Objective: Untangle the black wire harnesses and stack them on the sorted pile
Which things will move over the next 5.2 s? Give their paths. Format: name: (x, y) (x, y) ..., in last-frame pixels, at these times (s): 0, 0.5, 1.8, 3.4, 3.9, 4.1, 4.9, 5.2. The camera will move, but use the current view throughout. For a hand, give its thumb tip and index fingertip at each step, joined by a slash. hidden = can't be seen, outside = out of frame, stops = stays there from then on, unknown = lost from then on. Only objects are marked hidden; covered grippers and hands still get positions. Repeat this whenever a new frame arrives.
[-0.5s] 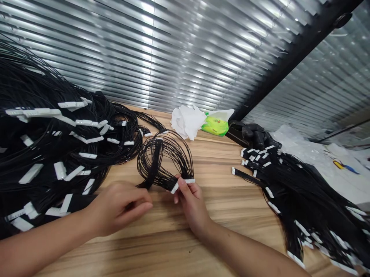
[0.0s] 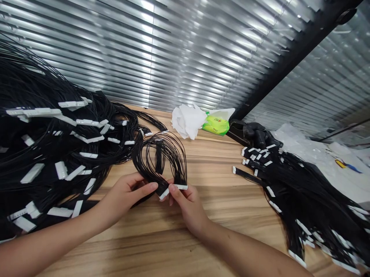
black wire harness with white connectors: (160, 165) (159, 165) (158, 168) (154, 177) (154, 176) (152, 172) stops
left hand: (158, 183)/(163, 182) (158, 180)/(161, 184) (145, 167)/(147, 156) (150, 188)/(156, 190) (152, 204)/(146, 205) (160, 262)/(161, 236) unknown
right hand: (169, 183)/(164, 187) (168, 185)/(163, 187) (167, 187)/(162, 189) (162, 195)/(158, 203) (162, 194)/(157, 201) (166, 188)/(160, 191) (168, 186)/(162, 190) (167, 187)/(162, 192)

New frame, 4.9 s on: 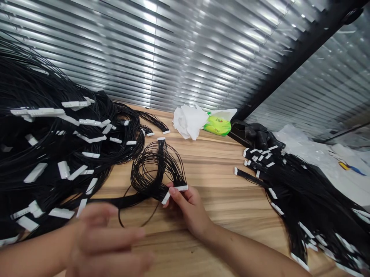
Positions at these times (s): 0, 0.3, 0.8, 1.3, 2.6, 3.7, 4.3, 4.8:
right hand: (170, 187)/(164, 191) (169, 188)/(164, 193) (167, 190)/(162, 193) (163, 194)/(160, 195) (168, 190)/(164, 198) (173, 184)/(166, 191) (171, 186)/(166, 190) (165, 190)/(163, 196)

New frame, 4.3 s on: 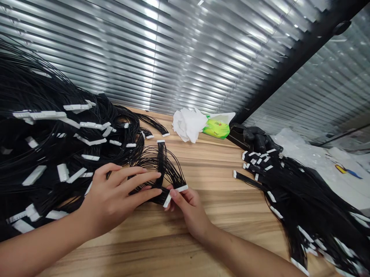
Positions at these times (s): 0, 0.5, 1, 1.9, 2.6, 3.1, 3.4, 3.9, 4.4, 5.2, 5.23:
left hand: (144, 185)/(160, 188) (154, 188)/(156, 191) (150, 226)/(135, 228) (146, 215)/(156, 219) (141, 185)/(154, 190) (152, 190)/(155, 191) (154, 191)/(155, 195) (152, 193)/(154, 196) unknown
right hand: (171, 189)/(165, 193) (165, 193)/(162, 199) (166, 195)/(161, 201) (173, 187)/(166, 192) (171, 189)/(165, 193) (169, 190)/(164, 194) (167, 192)/(163, 196) (166, 194)/(161, 199) (174, 185)/(166, 189) stops

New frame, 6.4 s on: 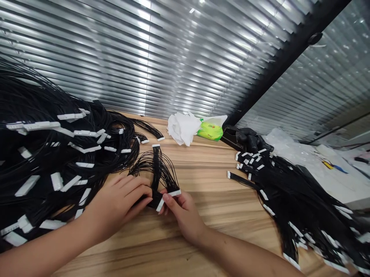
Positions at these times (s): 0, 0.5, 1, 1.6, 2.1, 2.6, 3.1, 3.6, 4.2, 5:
black wire harness with white connectors: (154, 178) (152, 178) (153, 177) (153, 180) (151, 181) (152, 179) (159, 169) (155, 169) (157, 156) (160, 159)
left hand: (147, 195)/(149, 198) (148, 196)/(149, 197) (147, 193)/(149, 197) (148, 201)/(149, 202) (147, 203)/(147, 206) (150, 200)/(144, 202) (157, 187)/(155, 189) (155, 191)/(149, 196) (160, 188)/(151, 194) (158, 190)/(153, 189)
right hand: (163, 193)/(160, 196) (162, 195)/(158, 199) (162, 195)/(158, 197) (159, 201)/(156, 203) (156, 201)/(153, 203) (158, 198)/(154, 199) (171, 185)/(163, 190) (162, 187)/(158, 191) (171, 174)/(164, 175) (174, 174)/(167, 173)

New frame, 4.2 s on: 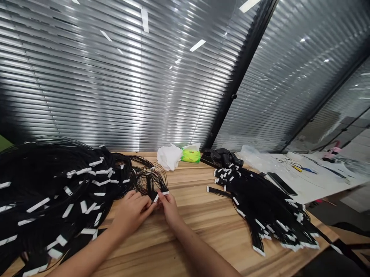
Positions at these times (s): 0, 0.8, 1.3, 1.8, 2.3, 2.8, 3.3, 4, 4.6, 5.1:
left hand: (153, 203)/(147, 210) (152, 205)/(149, 207) (149, 198)/(151, 192) (147, 197)/(152, 194) (146, 199)/(154, 196) (148, 197)/(152, 196) (151, 198)/(153, 198) (150, 198)/(150, 200) (160, 231)/(158, 232) (142, 194)/(147, 190)

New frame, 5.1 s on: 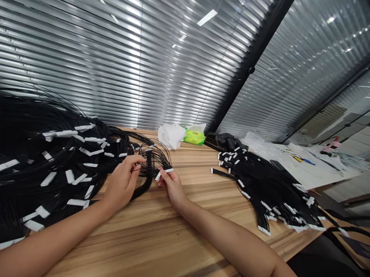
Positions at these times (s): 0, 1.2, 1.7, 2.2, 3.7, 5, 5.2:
left hand: (139, 167)/(145, 163) (150, 174)/(152, 176) (151, 176)/(150, 179) (160, 209)/(157, 207) (150, 177)/(154, 173) stops

